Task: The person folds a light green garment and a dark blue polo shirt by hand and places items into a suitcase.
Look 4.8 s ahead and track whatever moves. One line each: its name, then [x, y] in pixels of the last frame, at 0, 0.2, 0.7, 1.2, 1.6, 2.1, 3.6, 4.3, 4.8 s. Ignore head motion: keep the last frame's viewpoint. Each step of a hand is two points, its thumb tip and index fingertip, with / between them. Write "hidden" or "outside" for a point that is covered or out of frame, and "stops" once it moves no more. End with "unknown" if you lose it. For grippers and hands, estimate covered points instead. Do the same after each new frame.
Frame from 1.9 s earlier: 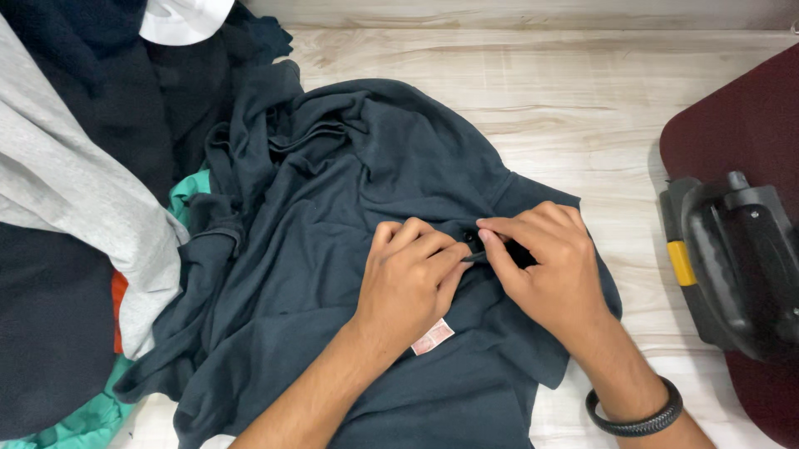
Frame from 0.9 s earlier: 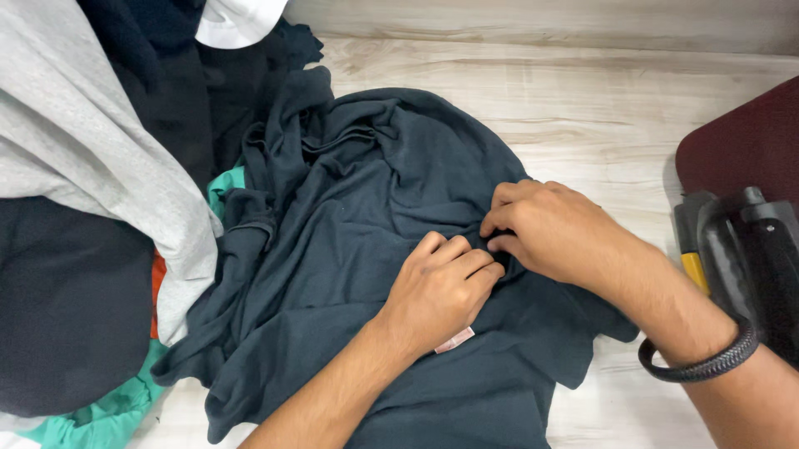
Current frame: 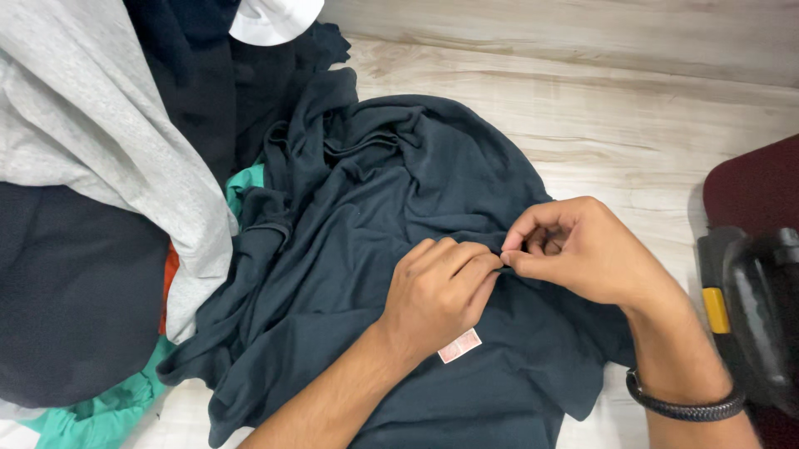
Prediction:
dark blue polo shirt: [381, 277] [378, 268] [378, 255] [378, 250] [377, 255] [376, 254] [373, 258] [375, 257] [371, 252]
left hand: [494, 274]/[493, 264] [495, 270]/[492, 263] [495, 265]/[494, 255] [498, 256]/[497, 248] [491, 249]/[492, 231] [484, 242]/[479, 229] [490, 264]/[487, 240] [487, 265]/[482, 256] [488, 263]/[489, 261]
right hand: [510, 262]/[508, 257] [509, 262]/[505, 255] [512, 262]/[503, 257] [521, 256]/[507, 249] [511, 243]/[505, 234] [502, 246]/[495, 231] [501, 249]/[503, 238] [502, 252]/[515, 249] [527, 251]/[524, 253]

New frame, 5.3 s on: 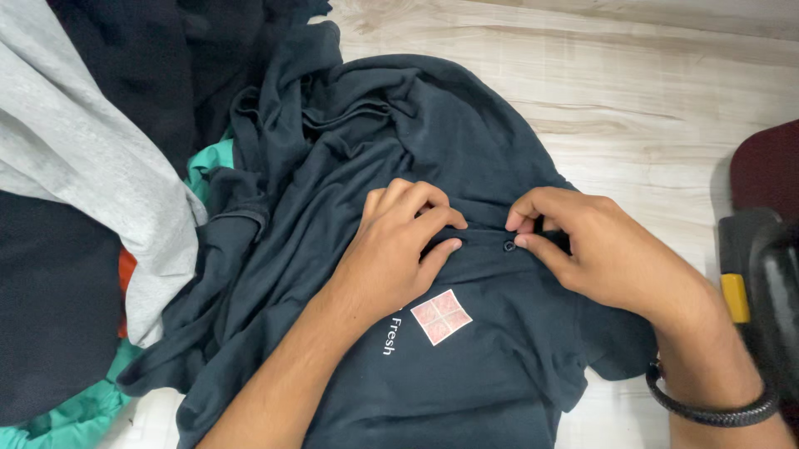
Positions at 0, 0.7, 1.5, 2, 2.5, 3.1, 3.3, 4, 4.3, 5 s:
dark blue polo shirt: [345, 242] [344, 237] [347, 235] [345, 231] [339, 228] [335, 228] [336, 229] [341, 236] [338, 235] [338, 228]
left hand: [455, 247]/[458, 230] [456, 257]/[457, 247] [460, 255]/[461, 247] [459, 264]/[460, 254] [452, 259]/[455, 248] [461, 244]/[447, 241] [464, 237]/[459, 232] [444, 230]/[464, 216] [443, 252]/[459, 225] [447, 257]/[457, 243]
right hand: [515, 244]/[508, 222] [479, 269]/[476, 254] [484, 241]/[474, 238] [472, 258]/[465, 245] [470, 254]/[474, 250] [476, 243]/[477, 252] [479, 238]/[473, 242] [463, 251]/[456, 249] [465, 251]/[466, 244] [465, 251]/[475, 240]

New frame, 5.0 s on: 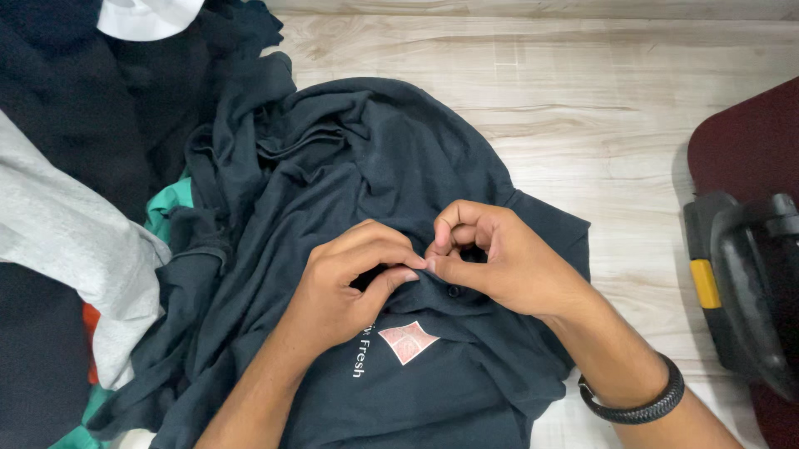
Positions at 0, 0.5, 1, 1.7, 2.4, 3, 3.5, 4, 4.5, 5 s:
dark blue polo shirt: [300, 257] [302, 252] [303, 255] [298, 257] [298, 260] [301, 265] [306, 263] [374, 264] [369, 240] [360, 211]
left hand: [412, 273]/[418, 259] [412, 274]/[416, 261] [415, 269]/[417, 255] [413, 254]/[414, 243] [409, 254]/[419, 243] [418, 252]/[414, 244] [417, 287]/[410, 270] [401, 281]/[391, 212] [396, 271]/[361, 182] [387, 226]/[351, 144]
right hand: [430, 264]/[439, 253] [430, 264]/[437, 252] [431, 262]/[439, 247] [435, 259]/[417, 237] [436, 256]/[428, 247] [446, 247]/[433, 246] [449, 263]/[443, 258] [502, 238]/[501, 208] [479, 270]/[514, 219] [381, 316]/[397, 211]

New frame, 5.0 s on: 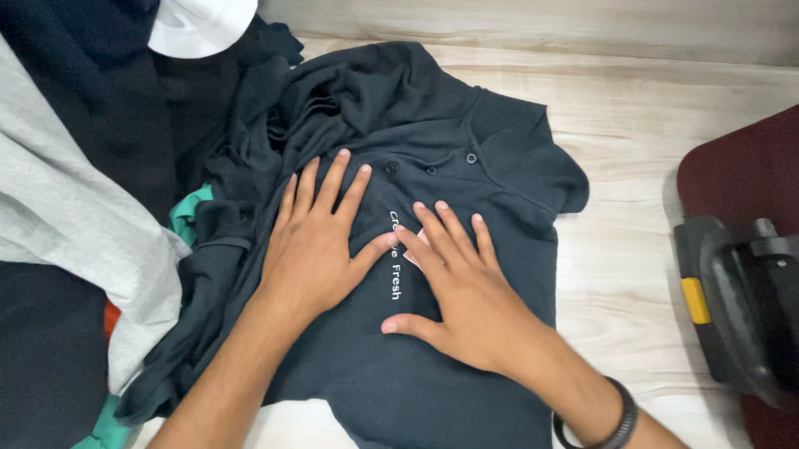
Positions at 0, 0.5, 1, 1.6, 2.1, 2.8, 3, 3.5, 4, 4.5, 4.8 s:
dark blue polo shirt: [372, 224] [370, 244] [383, 249] [392, 302] [413, 315] [386, 317] [388, 312] [404, 298] [403, 295] [394, 280] [404, 292]
left hand: [397, 239]/[364, 164] [387, 232]/[347, 164] [410, 245]/[359, 162] [536, 434]/[501, 332] [438, 259]/[409, 178] [348, 254]/[295, 199] [340, 239]/[303, 217] [383, 174]/[374, 141] [342, 139]/[338, 135] [355, 147]/[342, 146] [293, 176]/[289, 156]
right hand: [391, 324]/[407, 225] [432, 296]/[437, 213] outside/[493, 326] [454, 295]/[447, 232] [498, 257]/[501, 198] [471, 212]/[470, 163] [480, 194]/[487, 179] [497, 191]/[513, 177] [535, 199]/[562, 202] [575, 213]/[604, 197] [585, 227]/[606, 212]

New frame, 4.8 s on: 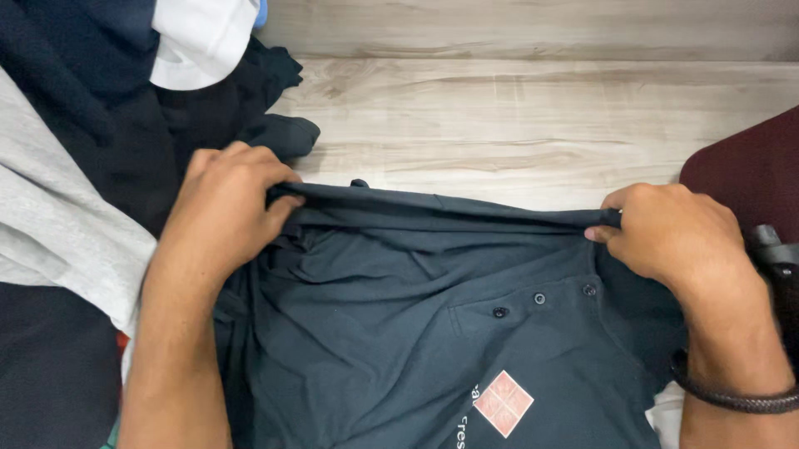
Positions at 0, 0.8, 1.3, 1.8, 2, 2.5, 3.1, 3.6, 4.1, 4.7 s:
dark blue polo shirt: [412, 312] [415, 286] [407, 290] [416, 287] [418, 288] [427, 283] [496, 285] [486, 306] [467, 323] [457, 329]
left hand: [297, 201]/[293, 181] [402, 159]/[397, 138] [437, 213]/[410, 145] [438, 207]/[404, 142] [437, 205]/[405, 138] [408, 198]/[399, 186] [543, 337]/[504, 256] [375, 350]/[346, 289] outside/[157, 445] outside/[289, 444]
right hand: [595, 238]/[617, 222] [486, 243]/[478, 202] [473, 223]/[478, 171] [471, 169]/[489, 118] [492, 190]/[507, 136] [475, 218]/[488, 160] [547, 235]/[551, 190] [509, 228]/[525, 176] [510, 224]/[530, 172] [507, 209]/[534, 154]

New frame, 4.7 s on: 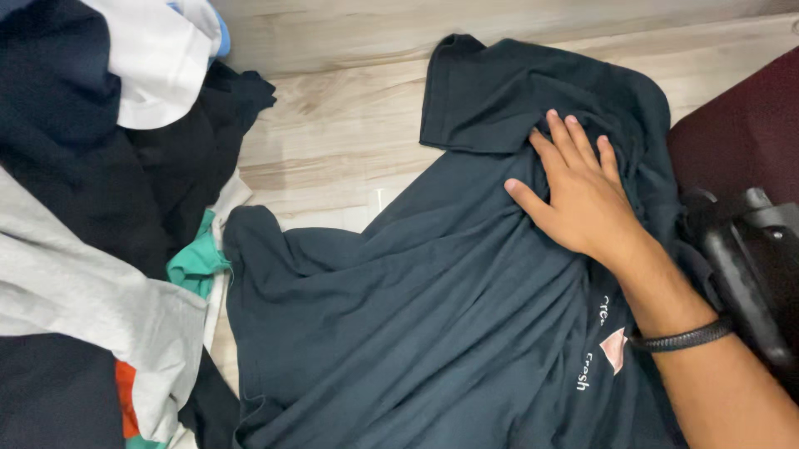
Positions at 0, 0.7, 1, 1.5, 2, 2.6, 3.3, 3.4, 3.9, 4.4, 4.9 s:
dark blue polo shirt: [468, 306] [481, 298] [478, 291] [466, 296] [472, 292] [452, 277] [449, 265] [451, 269] [456, 265] [470, 263] [462, 272]
left hand: [294, 435]/[308, 418] [320, 205]/[302, 166] [293, 196]/[286, 184] [226, 190]/[221, 184] [291, 194]/[271, 196] [145, 177]/[160, 158] [235, 170]/[234, 161] [255, 171]/[244, 167] [257, 338]/[272, 318] [245, 348]/[286, 317] [221, 320]/[224, 309]
right hand: [515, 187]/[541, 132] [511, 158]/[511, 149] [568, 124]/[574, 130] [563, 134]/[565, 142] [535, 138]/[538, 139] [511, 141]/[510, 124] [455, 196]/[472, 135] [459, 195]/[471, 134] [491, 361]/[480, 276] outside/[524, 403] [616, 424]/[608, 410]

